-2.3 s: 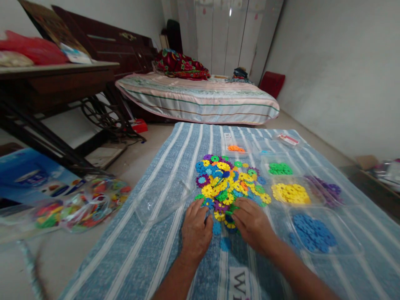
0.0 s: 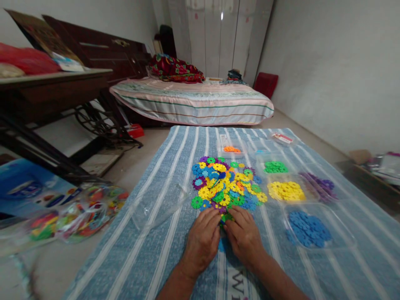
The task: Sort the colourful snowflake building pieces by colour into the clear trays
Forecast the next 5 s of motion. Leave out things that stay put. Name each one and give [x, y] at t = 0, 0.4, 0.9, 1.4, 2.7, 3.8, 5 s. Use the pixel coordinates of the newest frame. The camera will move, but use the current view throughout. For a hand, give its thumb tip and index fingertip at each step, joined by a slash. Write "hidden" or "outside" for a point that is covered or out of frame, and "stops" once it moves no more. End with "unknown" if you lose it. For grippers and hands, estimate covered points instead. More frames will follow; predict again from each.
small dark blue snowflake piece: hidden hidden [172, 189] [160, 206] [160, 206] hidden hidden
dark blue snowflake piece: hidden hidden [250, 222] [251, 221] [229, 247] [160, 205] [160, 205]
purple snowflake piece: hidden hidden [242, 220] [242, 220] [242, 220] [242, 224] [321, 180]
left hand: [216, 226]/[224, 217] [218, 226]/[225, 222] [171, 197]/[172, 193] [210, 220]/[213, 214] [235, 250]/[239, 253] [200, 219]/[203, 219] [220, 212]/[220, 212]
right hand: [229, 226]/[224, 223] [234, 225]/[228, 221] [256, 224]/[251, 219] [252, 230]/[253, 216] [239, 245]/[232, 250] [242, 231]/[241, 222] [320, 175]/[324, 186]

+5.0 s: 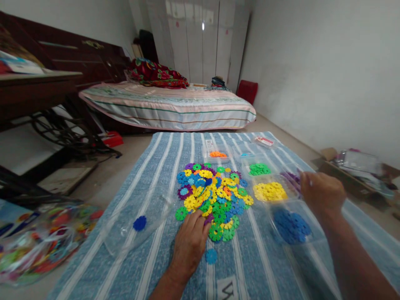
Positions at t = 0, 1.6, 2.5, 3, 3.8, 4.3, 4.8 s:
purple snowflake piece: [209, 219] [302, 178] hidden hidden hidden hidden hidden
yellow snowflake piece: hidden [217, 232] [212, 230] [272, 194] hidden hidden hidden
green snowflake piece: hidden hidden hidden [221, 248] [220, 245] [224, 238] hidden
right hand: [298, 177]/[302, 186] [298, 172]/[303, 173] [217, 234]/[213, 235] [266, 191]/[265, 190] [226, 247]/[223, 237] [229, 235]/[225, 234] [248, 190]/[247, 192]

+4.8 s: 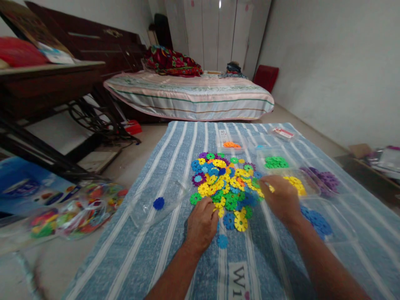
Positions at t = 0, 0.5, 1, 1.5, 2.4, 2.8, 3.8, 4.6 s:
blue snowflake piece: [229, 220] [227, 221] [229, 225] [306, 223] hidden hidden hidden hidden
left hand: [215, 210]/[217, 210] [215, 209]/[217, 209] [215, 209]/[217, 209] [210, 206]/[214, 208] [203, 204]/[208, 204] [202, 204]/[207, 205] [202, 203]/[206, 205] [201, 204]/[203, 199]
right hand: [263, 181]/[261, 183] [226, 226]/[227, 215] [231, 220]/[229, 220] [292, 209]/[294, 208] [216, 228]/[212, 221] [214, 227]/[210, 220] [219, 227]/[218, 228] [240, 183]/[239, 187]

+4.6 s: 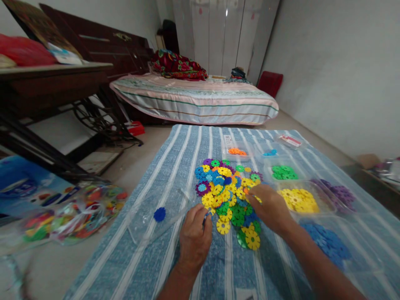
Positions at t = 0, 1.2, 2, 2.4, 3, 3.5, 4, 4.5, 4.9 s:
blue snowflake piece: hidden hidden hidden [220, 239] [220, 239] [220, 239] [220, 240] [226, 241] [333, 235]
left hand: [207, 217]/[208, 211] [209, 220]/[211, 209] [215, 220]/[217, 208] [219, 222]/[219, 210] [226, 230]/[229, 217] [209, 217]/[211, 209] [212, 219]/[215, 211] [213, 219]/[216, 212] [215, 222]/[217, 215]
right hand: [249, 195]/[248, 199] [251, 242]/[250, 229] [253, 238]/[248, 228] [253, 238]/[249, 227] [243, 229]/[238, 231] [259, 205]/[255, 204] [220, 247]/[223, 231] [233, 239]/[229, 239] [318, 225]/[321, 224]

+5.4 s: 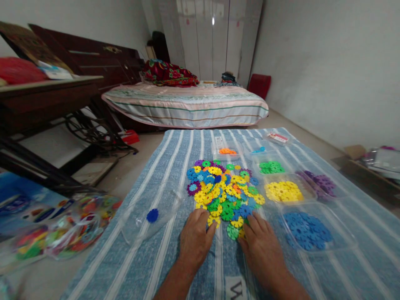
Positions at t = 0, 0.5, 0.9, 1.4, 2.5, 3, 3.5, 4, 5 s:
yellow snowflake piece: [242, 232] [252, 222] hidden hidden hidden hidden hidden hidden hidden
yellow snowflake piece: [214, 221] [213, 222] [213, 223] [213, 224] [281, 191] hidden hidden hidden hidden
large purple snowflake piece: [194, 187] [194, 187] [194, 187] [194, 187] [194, 187] [194, 187] [194, 187] [202, 192] [225, 204]
left hand: [212, 223]/[211, 216] [213, 225]/[213, 220] [216, 226]/[213, 218] [215, 231]/[214, 220] [214, 224]/[216, 228] [205, 218]/[208, 212] [211, 203]/[201, 192] [212, 192]/[205, 186] [221, 203]/[222, 206]
right hand: [243, 234]/[240, 228] [258, 217]/[258, 222] [249, 214]/[246, 213] [231, 230]/[227, 232] [275, 187]/[276, 187] [237, 225]/[238, 216] [238, 227]/[237, 218] [239, 226]/[237, 218] [233, 218]/[236, 200]

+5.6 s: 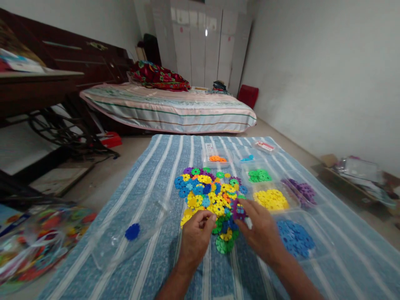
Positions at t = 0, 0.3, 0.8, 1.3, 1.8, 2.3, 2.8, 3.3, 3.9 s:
large purple snowflake piece: [239, 209] [308, 175] hidden hidden hidden hidden hidden hidden hidden
yellow snowflake piece: hidden hidden hidden hidden [216, 216] [216, 223] [239, 210] hidden hidden
yellow snowflake piece: hidden hidden hidden hidden hidden hidden [211, 217] [209, 217] [267, 200]
left hand: [214, 216]/[215, 219] [194, 208]/[196, 208] [192, 212]/[193, 207] [195, 215]/[196, 207] [197, 214]/[199, 207] [201, 214]/[202, 209] [200, 214]/[204, 213] [199, 211]/[203, 216] [194, 211]/[198, 207]
right hand: [240, 217]/[237, 201] [299, 177]/[311, 174] [239, 220]/[238, 215] [223, 218]/[225, 207] [222, 223]/[221, 214] [224, 228]/[219, 225] [240, 211]/[239, 204] [215, 226]/[211, 224] [261, 193]/[261, 192]

